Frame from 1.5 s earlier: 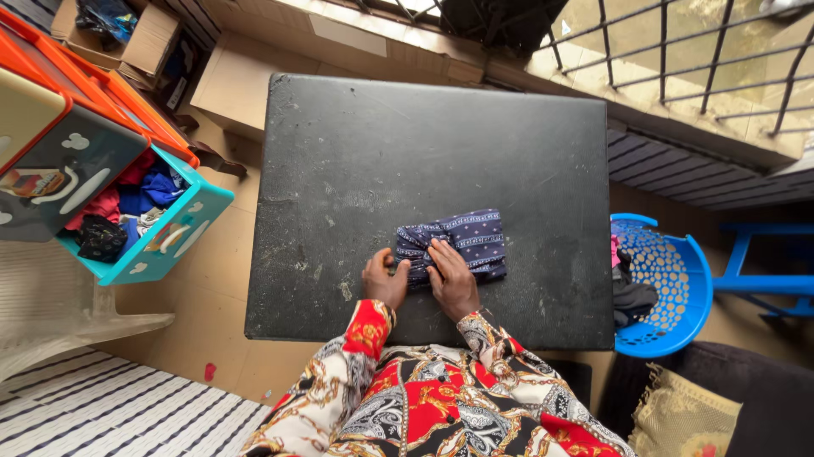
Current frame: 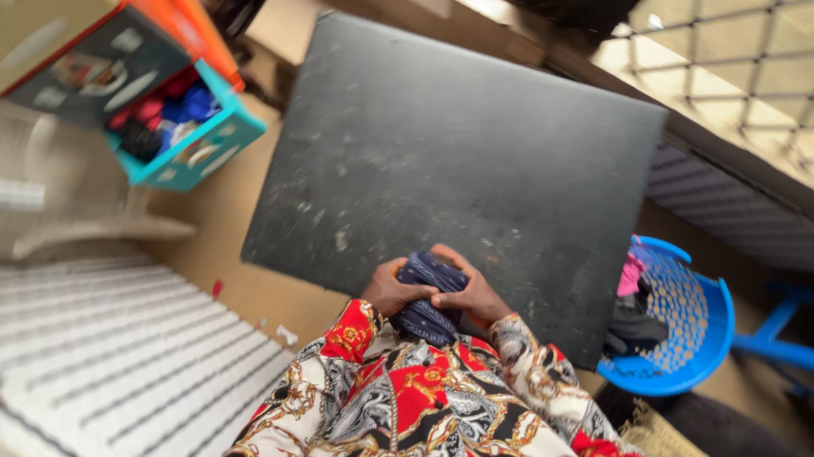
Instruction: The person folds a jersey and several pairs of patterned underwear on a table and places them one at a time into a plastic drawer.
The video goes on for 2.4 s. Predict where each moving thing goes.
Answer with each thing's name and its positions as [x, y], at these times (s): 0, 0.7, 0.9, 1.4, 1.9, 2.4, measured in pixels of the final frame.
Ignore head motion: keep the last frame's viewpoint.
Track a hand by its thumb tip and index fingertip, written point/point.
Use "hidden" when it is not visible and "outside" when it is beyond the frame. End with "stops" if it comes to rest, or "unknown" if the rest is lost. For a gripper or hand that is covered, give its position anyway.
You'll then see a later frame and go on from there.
folded navy patterned underwear: [430, 297] [266, 276] [204, 293] [136, 283] [185, 174] [201, 146]
left hand: [431, 289]/[425, 274] [259, 292]/[268, 279] [192, 310]/[191, 289] [133, 295]/[138, 281] [152, 210]/[162, 206] [102, 181]/[122, 176]
right hand: [435, 302]/[435, 256] [279, 282]/[281, 276] [220, 296]/[223, 289] [133, 285]/[144, 278] [182, 177]/[189, 174] [195, 131]/[205, 130]

